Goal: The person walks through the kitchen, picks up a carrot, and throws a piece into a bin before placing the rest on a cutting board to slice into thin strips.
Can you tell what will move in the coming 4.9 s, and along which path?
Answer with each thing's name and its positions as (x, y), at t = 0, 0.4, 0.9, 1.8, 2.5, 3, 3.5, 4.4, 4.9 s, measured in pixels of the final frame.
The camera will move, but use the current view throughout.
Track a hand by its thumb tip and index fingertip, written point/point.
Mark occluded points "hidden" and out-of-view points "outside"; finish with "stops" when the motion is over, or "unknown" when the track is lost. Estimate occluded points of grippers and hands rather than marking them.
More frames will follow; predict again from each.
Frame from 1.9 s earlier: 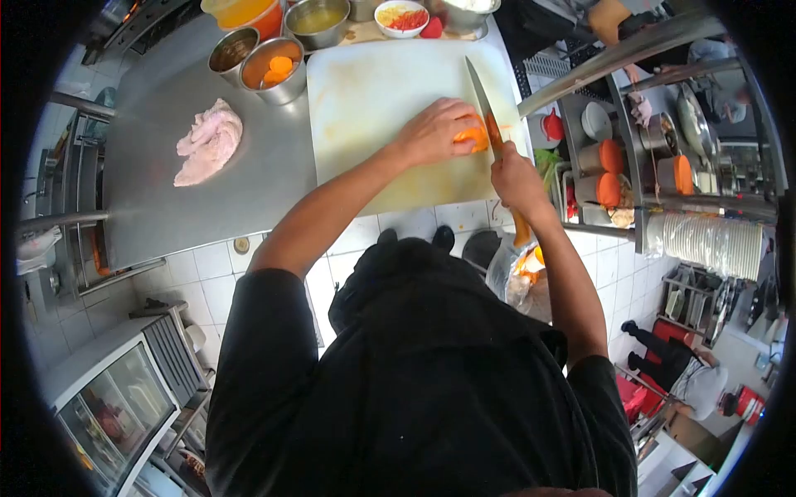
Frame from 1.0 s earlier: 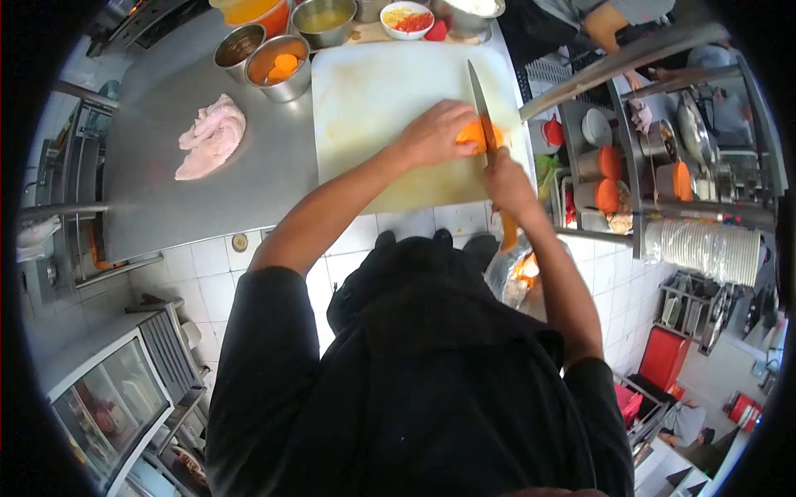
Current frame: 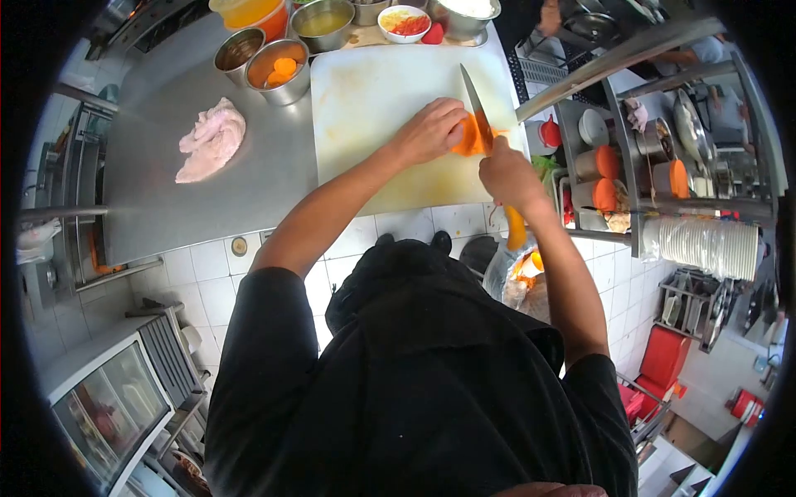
chef's knife with orange handle: (489, 143) (488, 141) (477, 136) (486, 135) (472, 126) (471, 129) stops
left hand: (457, 129)/(465, 117) (458, 129)/(462, 116) (458, 127)/(462, 114) (453, 126)/(458, 114) (452, 123)/(454, 111) (452, 123)/(454, 109) (452, 121)/(450, 106) (449, 120)/(448, 109) (439, 126)/(443, 117)
right hand: (486, 161)/(494, 158) (486, 157)/(491, 154) (477, 155)/(484, 155) (488, 155)/(494, 155) (472, 155)/(483, 155) (469, 153)/(478, 152) (470, 153)/(481, 158) stops

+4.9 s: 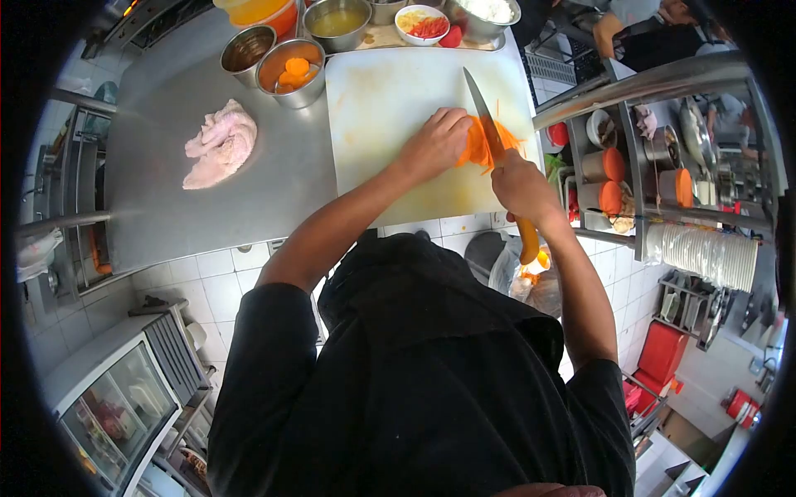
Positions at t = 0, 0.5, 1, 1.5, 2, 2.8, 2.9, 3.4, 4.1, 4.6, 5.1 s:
chef's knife with orange handle: (496, 148) (497, 145) (493, 144) (492, 142) (491, 149) (484, 138) (484, 140) (481, 136) stops
stack of carrot slices: (478, 143) (477, 141) (476, 142) (474, 142) (472, 141) (471, 140) (470, 141) (469, 141) (467, 140) (464, 141) (461, 138)
left hand: (461, 137)/(465, 128) (464, 136)/(469, 124) (464, 133)/(466, 123) (464, 135)/(464, 124) (466, 135)/(463, 126) (465, 135)/(462, 127) (465, 136)/(462, 128) (465, 134)/(464, 124) (464, 131)/(461, 123) (452, 145)/(459, 132) (447, 151)/(458, 134)
right hand: (498, 167)/(506, 169) (494, 163)/(502, 166) (495, 162)/(501, 166) (496, 158)/(502, 162) (496, 167)/(503, 173) (491, 163)/(498, 165) (491, 165)/(497, 167) (486, 163)/(494, 163) (478, 160)/(487, 160) (488, 164)/(494, 166) (482, 168)/(489, 167)

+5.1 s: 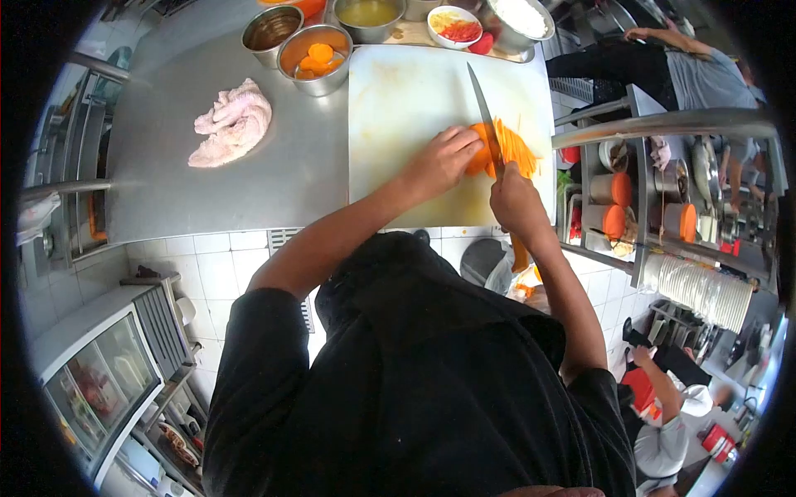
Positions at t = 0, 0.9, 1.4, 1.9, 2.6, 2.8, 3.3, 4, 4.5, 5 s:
chef's knife with orange handle: (495, 149) (500, 148) (501, 153) (504, 148) (508, 154) (504, 155) (503, 156) (499, 157) (506, 158) (506, 162)
left hand: (465, 160)/(479, 145) (469, 156)/(479, 143) (470, 156)/(479, 143) (470, 155)/(479, 142) (484, 154)/(488, 143) (493, 147)/(493, 142) (490, 146)/(488, 143) (473, 155)/(478, 145) (473, 154)/(479, 144) (478, 177)/(483, 132)

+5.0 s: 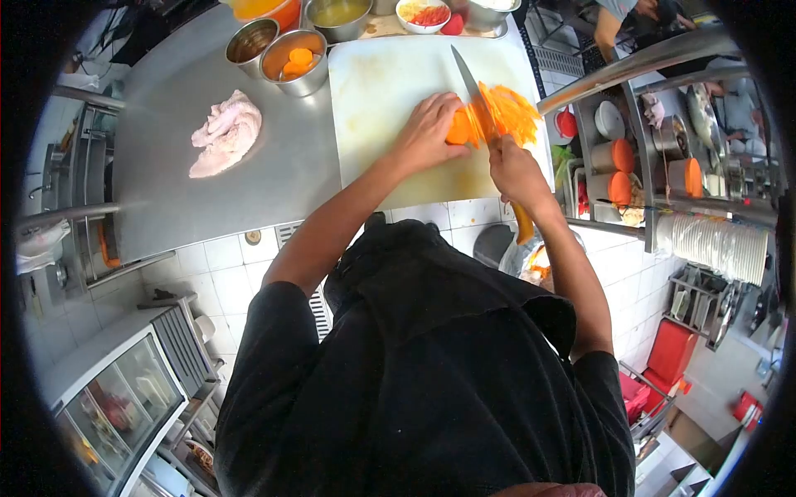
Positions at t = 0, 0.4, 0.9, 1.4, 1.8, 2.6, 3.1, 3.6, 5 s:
chef's knife with orange handle: (489, 129) (485, 141) (491, 140) (491, 138) (481, 142) (479, 139) (476, 129) (486, 118) (476, 140)
left hand: (465, 149)/(462, 103) (467, 146)/(464, 102) (474, 149)/(470, 110) (466, 153)/(470, 127) (466, 152)/(465, 112) (454, 129)/(458, 116) (454, 126)/(458, 114) (452, 129)/(456, 115) (452, 127)/(452, 118)
right hand: (497, 152)/(498, 155) (489, 165)/(496, 167) (496, 162)/(503, 163) (494, 160)/(499, 163) (484, 167)/(491, 162) (482, 161)/(488, 159) (481, 147)/(486, 152) (490, 132)/(495, 140) (480, 159)/(486, 162)

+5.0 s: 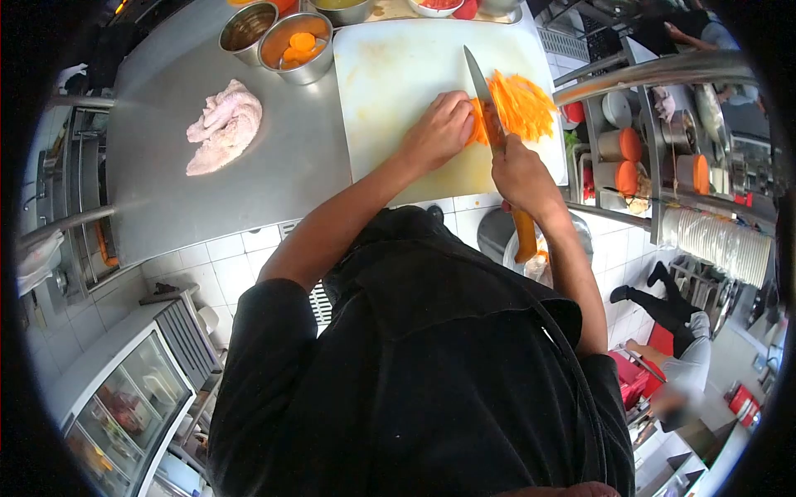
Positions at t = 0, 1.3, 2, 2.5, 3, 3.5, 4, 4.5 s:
chef's knife with orange handle: (496, 134) (488, 126) (488, 124) (485, 125) (476, 116) stops
stack of carrot slices: (476, 123) (466, 123) (467, 121) (464, 121) (461, 120) stops
left hand: (471, 119)/(471, 110) (458, 123)/(465, 113) (461, 119)/(463, 109) (459, 118)/(461, 109) (457, 122)/(460, 112) (441, 128)/(453, 114) (444, 122)/(453, 112) (445, 123)/(452, 113)
right hand: (502, 155)/(506, 157) (490, 147)/(496, 150) (492, 142)/(494, 143) (488, 142)/(494, 146) (478, 144)/(486, 146) (479, 140)/(484, 144) stops

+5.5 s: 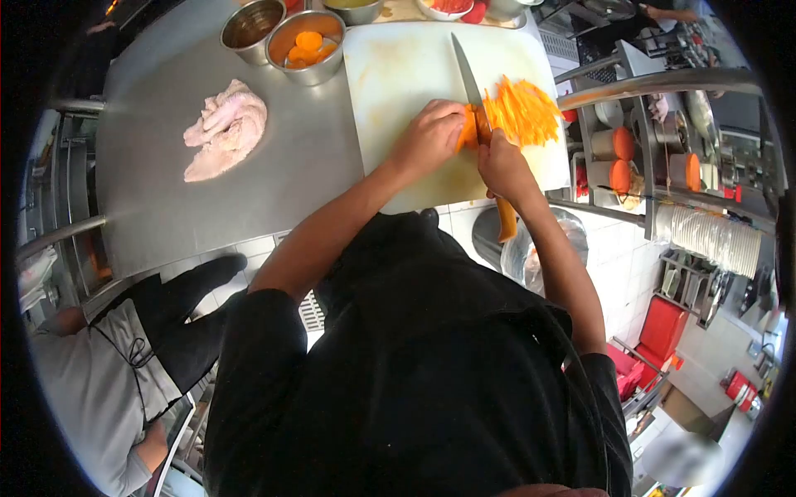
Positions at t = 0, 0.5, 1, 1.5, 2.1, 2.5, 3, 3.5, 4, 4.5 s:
chef's knife with orange handle: (483, 124) (488, 129) (485, 128) (484, 127) (475, 128) (477, 128) (466, 123) (464, 121) (468, 119) (472, 121)
left hand: (463, 131)/(464, 120) (464, 148)/(464, 123) (458, 138)/(462, 124) (460, 141)/(458, 125) (453, 136)/(455, 122) stops
right hand: (483, 148)/(491, 151) (488, 144)/(494, 146) (486, 143)/(493, 147) (481, 142)/(490, 147) (479, 145)/(488, 148) (478, 146)/(485, 151) (465, 140)/(476, 144) (465, 139)/(475, 144) (467, 135)/(477, 141) (469, 132)/(473, 135)

